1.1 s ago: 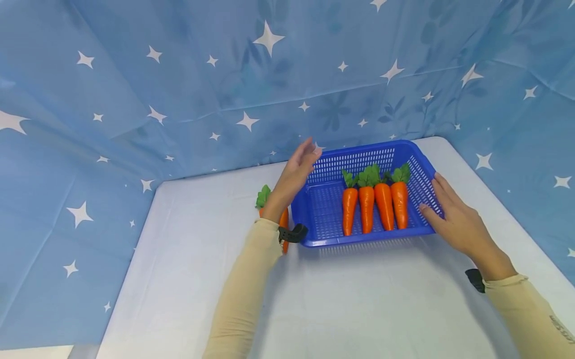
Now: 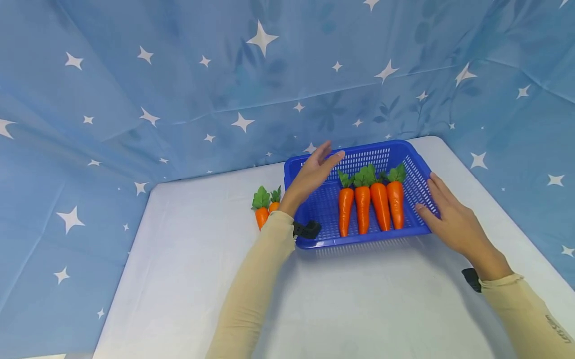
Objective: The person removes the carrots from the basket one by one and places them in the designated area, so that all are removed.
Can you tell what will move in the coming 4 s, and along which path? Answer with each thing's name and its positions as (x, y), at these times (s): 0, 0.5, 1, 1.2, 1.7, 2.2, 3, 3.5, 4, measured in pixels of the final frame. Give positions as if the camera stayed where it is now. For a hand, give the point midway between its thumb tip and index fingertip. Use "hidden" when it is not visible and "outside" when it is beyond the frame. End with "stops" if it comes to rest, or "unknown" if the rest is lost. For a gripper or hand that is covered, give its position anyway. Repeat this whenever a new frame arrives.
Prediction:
left hand: (342, 146) (351, 146) (356, 149) (357, 150) (357, 157) (359, 163) (360, 182) (359, 187) (356, 190)

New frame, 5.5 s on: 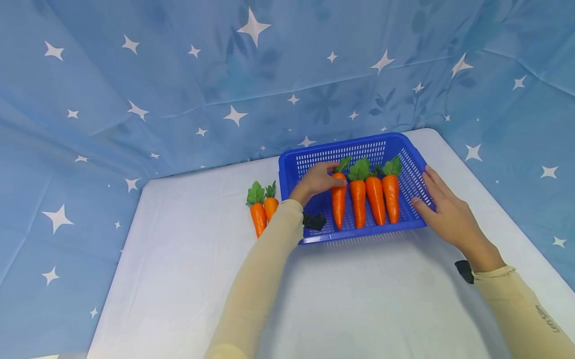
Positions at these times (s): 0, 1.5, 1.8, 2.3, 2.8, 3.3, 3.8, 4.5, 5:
orange toy carrot with green leaves: (339, 195) (325, 186) (320, 188) (308, 189) (297, 185) (285, 187) (276, 190) (264, 195) (256, 201)
left hand: (348, 173) (332, 162) (327, 164) (314, 164) (301, 161) (288, 163) (279, 167) (267, 173) (259, 179)

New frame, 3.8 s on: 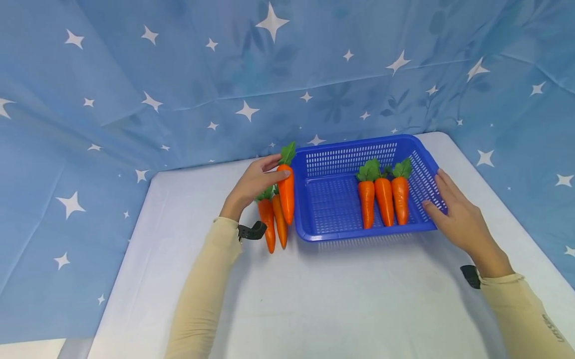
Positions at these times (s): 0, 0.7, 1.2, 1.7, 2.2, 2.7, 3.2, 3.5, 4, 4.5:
orange toy carrot with green leaves: (286, 186) (272, 192) (263, 197) (257, 203) (252, 207) (247, 211) (249, 219) (250, 220) (250, 223) (249, 225)
left hand: (289, 164) (278, 169) (269, 175) (261, 180) (253, 185) (249, 189) (250, 197) (251, 200) stops

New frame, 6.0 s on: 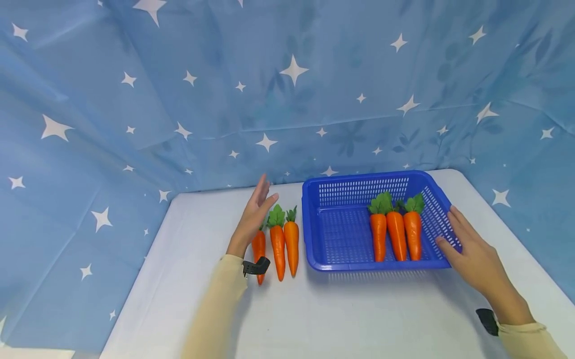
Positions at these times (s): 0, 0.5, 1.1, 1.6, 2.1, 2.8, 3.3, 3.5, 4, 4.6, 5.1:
left hand: (275, 184) (294, 178) (315, 176) (332, 174) (346, 173) (360, 176) (370, 180) (373, 182) (383, 187) (388, 193) (392, 199)

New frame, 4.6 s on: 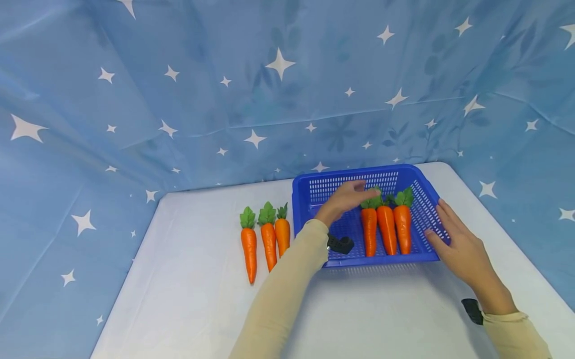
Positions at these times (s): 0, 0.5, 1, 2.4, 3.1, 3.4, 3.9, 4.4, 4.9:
orange toy carrot with green leaves: (369, 226) (369, 226) (368, 226) (365, 228) (362, 224) (362, 220) (362, 214) (360, 209) (355, 209)
left hand: (378, 187) (382, 193) (385, 197) (381, 217) (377, 212) (375, 208) (375, 200) (373, 194) (368, 193)

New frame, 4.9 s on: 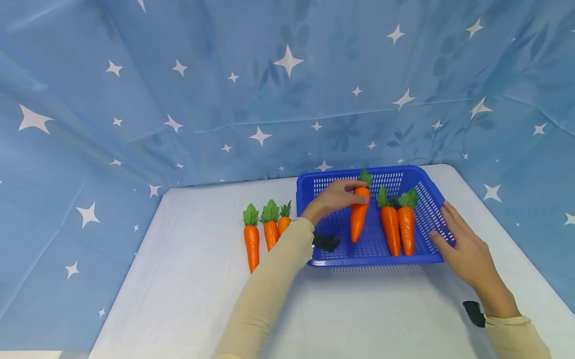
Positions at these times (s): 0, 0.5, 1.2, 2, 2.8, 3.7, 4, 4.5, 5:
orange toy carrot with green leaves: (359, 208) (346, 204) (326, 203) (305, 204) (279, 207) (253, 221) (248, 225) (239, 232) (234, 240)
left hand: (373, 193) (358, 189) (338, 186) (316, 185) (288, 188) (261, 204) (254, 209) (244, 215) (239, 224)

